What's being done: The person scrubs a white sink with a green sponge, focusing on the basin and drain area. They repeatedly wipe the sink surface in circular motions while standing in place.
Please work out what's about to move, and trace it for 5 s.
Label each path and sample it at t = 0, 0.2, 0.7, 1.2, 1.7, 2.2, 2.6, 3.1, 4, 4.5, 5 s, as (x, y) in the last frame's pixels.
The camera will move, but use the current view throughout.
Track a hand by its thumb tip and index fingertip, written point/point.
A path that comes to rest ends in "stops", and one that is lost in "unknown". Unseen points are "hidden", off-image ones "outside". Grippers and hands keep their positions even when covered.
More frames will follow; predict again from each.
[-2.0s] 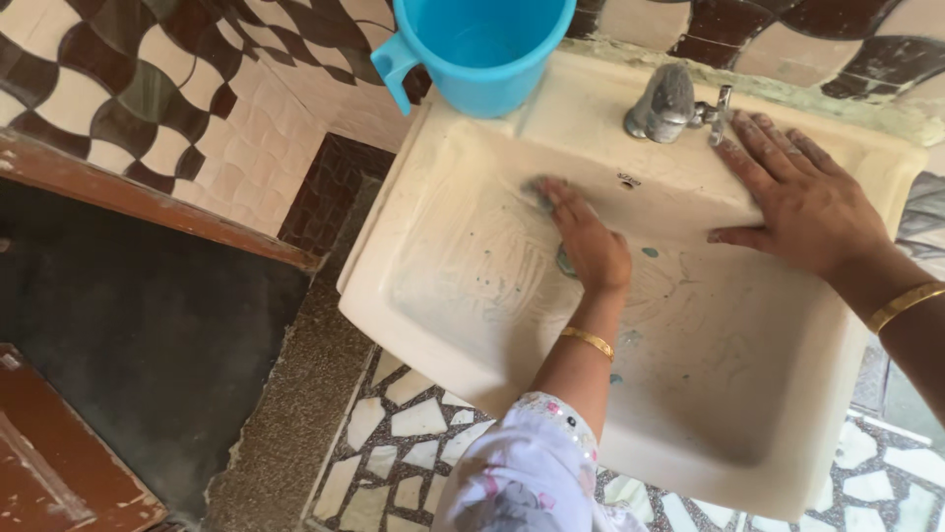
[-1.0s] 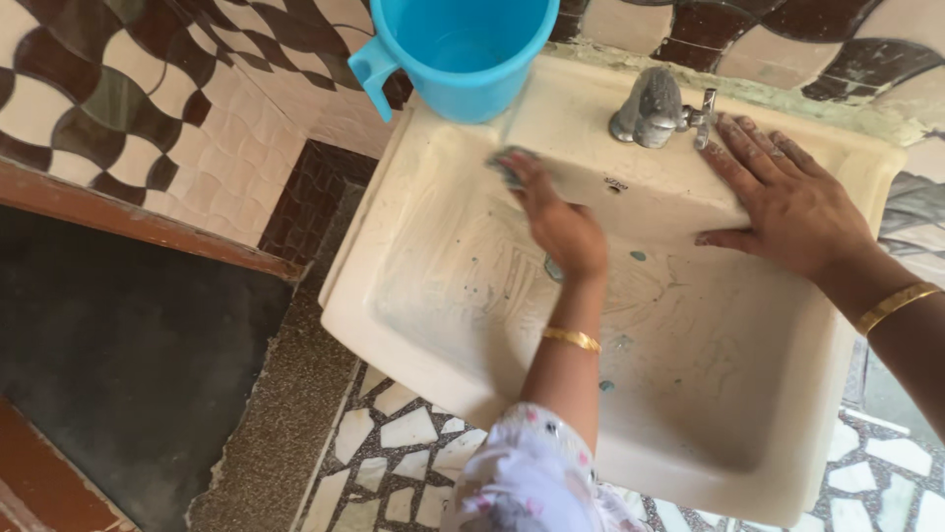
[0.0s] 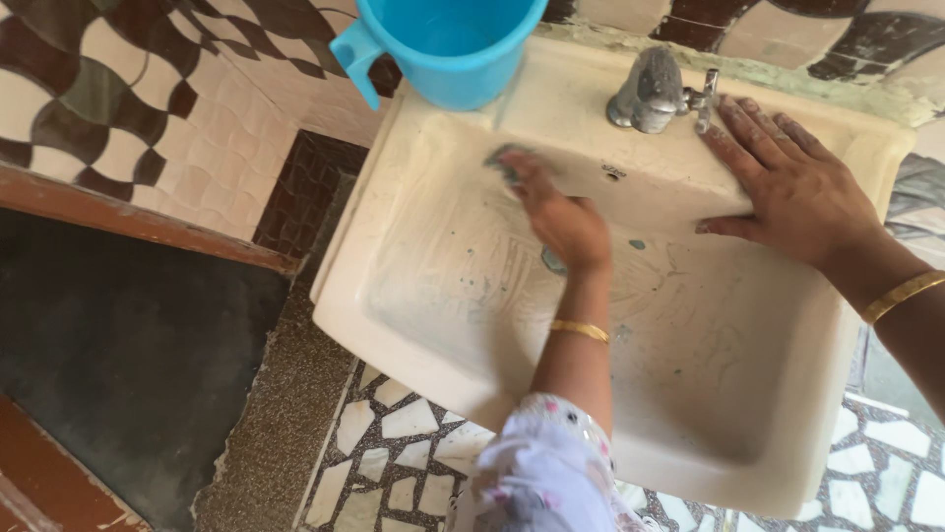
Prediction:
green scrub sponge: (509, 164) (550, 203) (579, 215) (591, 217) (601, 211) (560, 191) (514, 193) (501, 186) (566, 246) (726, 217) (715, 222)
left hand: (564, 198)/(534, 154) (592, 222)/(537, 186) (623, 228)/(570, 193) (630, 232)/(575, 202) (629, 229)/(584, 198) (610, 220)/(557, 178) (555, 207)/(511, 174) (542, 195)/(487, 168) (586, 260)/(574, 244) (754, 224)/(729, 214) (728, 226)/(717, 221)
right hand: (699, 231)/(707, 121) (697, 231)/(706, 121) (699, 228)/(709, 121) (705, 226)/(714, 118) (700, 227)/(712, 117) (701, 226)/(712, 119) (694, 228)/(704, 119) (693, 221)/(704, 109) (696, 222)/(703, 107) (747, 161)/(722, 117) (771, 149)/(735, 113)

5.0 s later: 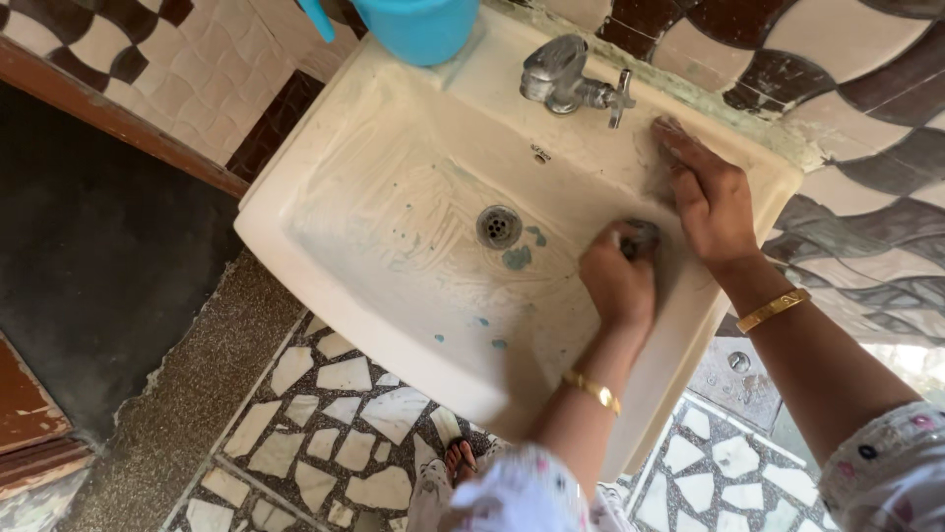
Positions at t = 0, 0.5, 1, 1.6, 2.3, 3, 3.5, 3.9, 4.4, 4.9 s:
green scrub sponge: (636, 239) (646, 233) (610, 232) (584, 221) (618, 211) (577, 198) (604, 197) (623, 209) (650, 217) (652, 217)
left hand: (647, 247)/(638, 239) (641, 237)/(639, 227) (621, 232)/(616, 220) (597, 223)/(588, 215) (628, 214)/(618, 200) (593, 198)/(579, 192) (615, 199)/(605, 184) (621, 212)/(612, 190) (649, 217)/(646, 204) (637, 215)/(636, 201)

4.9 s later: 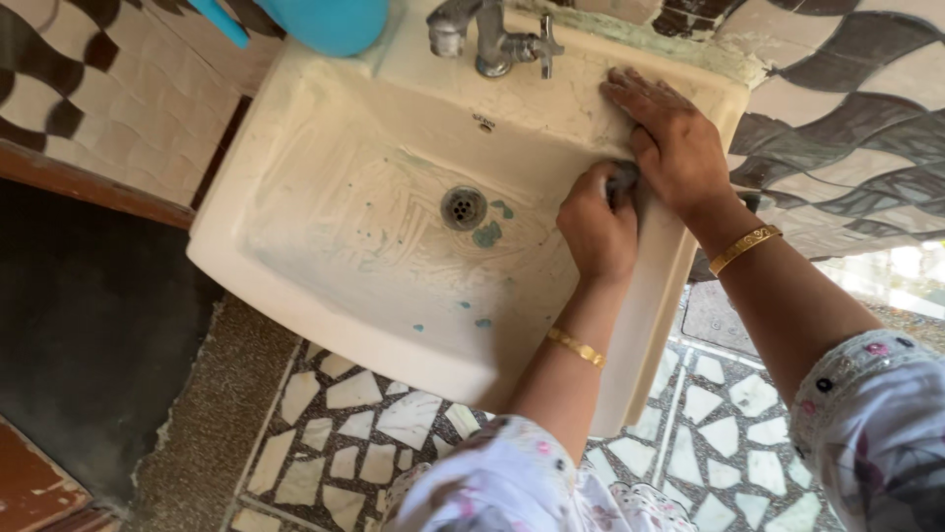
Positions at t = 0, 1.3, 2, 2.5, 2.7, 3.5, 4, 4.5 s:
green scrub sponge: (620, 179) (508, 167) (607, 188) (621, 194) (559, 201) (567, 179) (507, 148) (503, 147)
left hand: (606, 180)/(601, 166) (529, 162)/(517, 158) (599, 194)/(602, 179) (612, 209)/(623, 193) (554, 198)/(564, 197) (626, 174)/(585, 175) (582, 154)/(528, 141) (576, 157)/(530, 140)

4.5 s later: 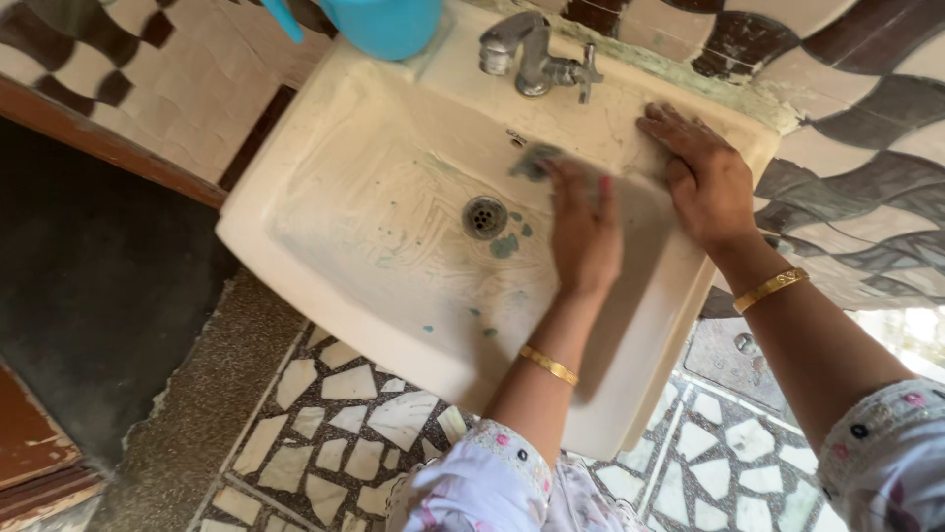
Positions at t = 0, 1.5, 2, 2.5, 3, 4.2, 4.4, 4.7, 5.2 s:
green scrub sponge: (539, 163) (529, 252) (541, 319) (613, 292) (611, 294) (627, 252) (616, 306) (627, 262) (615, 281)
left hand: (608, 182)/(565, 159) (501, 264)/(539, 248) (540, 337)/(552, 300) (631, 310)/(616, 262) (631, 318)/(610, 269) (676, 284)/(626, 235) (672, 362)/(610, 285) (688, 326)/(621, 255) (659, 323)/(611, 267)

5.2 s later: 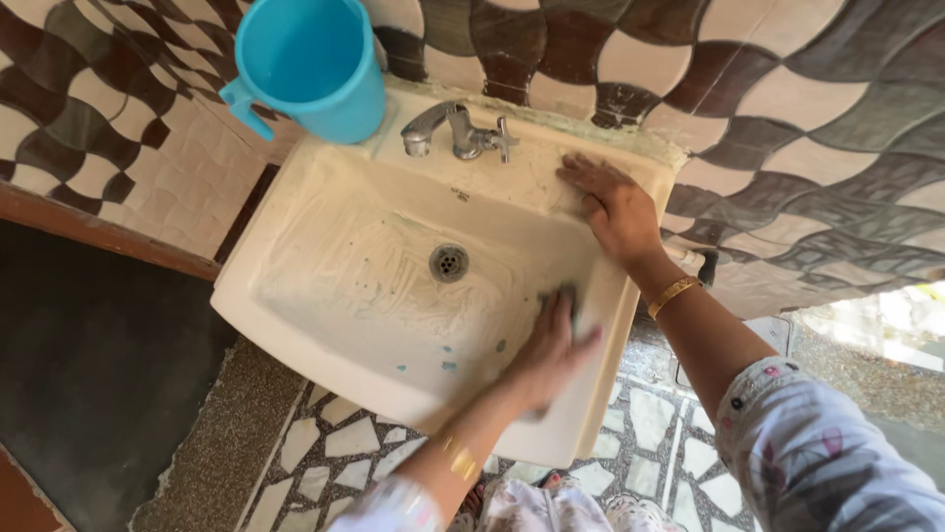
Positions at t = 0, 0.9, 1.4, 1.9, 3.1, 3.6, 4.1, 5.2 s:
green scrub sponge: (561, 303) (560, 294) (553, 309) (546, 335) (471, 332) (519, 305) (550, 292) (566, 269)
left hand: (601, 334)/(559, 290) (606, 329)/(558, 284) (604, 364)/(549, 301) (604, 404)/(546, 321) (468, 302)/(475, 322) (534, 315)/(528, 287) (547, 305)/(564, 291) (559, 293)/(571, 295)
right hand: (590, 202)/(559, 174) (584, 217)/(556, 186) (584, 201)/(553, 175) (582, 201)/(552, 176) (467, 357)/(488, 312) (570, 333)/(598, 286) (590, 333)/(632, 292) (584, 326)/(626, 284)

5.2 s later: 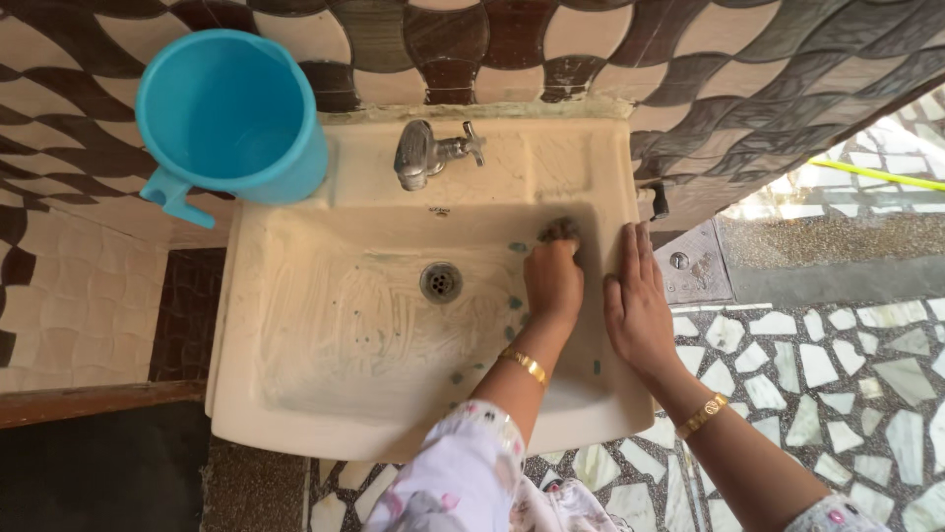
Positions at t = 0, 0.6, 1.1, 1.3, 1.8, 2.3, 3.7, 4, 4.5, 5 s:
green scrub sponge: (560, 235) (528, 265) (519, 259) (582, 291) (578, 295) (593, 324) (596, 299) (588, 295) (514, 250) (507, 329)
left hand: (564, 259)/(574, 257) (534, 274)/(535, 281) (524, 265)/(525, 272) (568, 302)/(581, 284) (563, 302)/(573, 287) (588, 343)/(601, 325) (589, 318)/(608, 297) (584, 313)/(597, 296) (520, 272)/(532, 245) (482, 350)/(522, 335)
right hand: (613, 278)/(634, 224) (614, 277)/(634, 224) (614, 281)/(633, 227) (617, 278)/(641, 225) (615, 278)/(635, 225) (622, 273)/(636, 221) stops

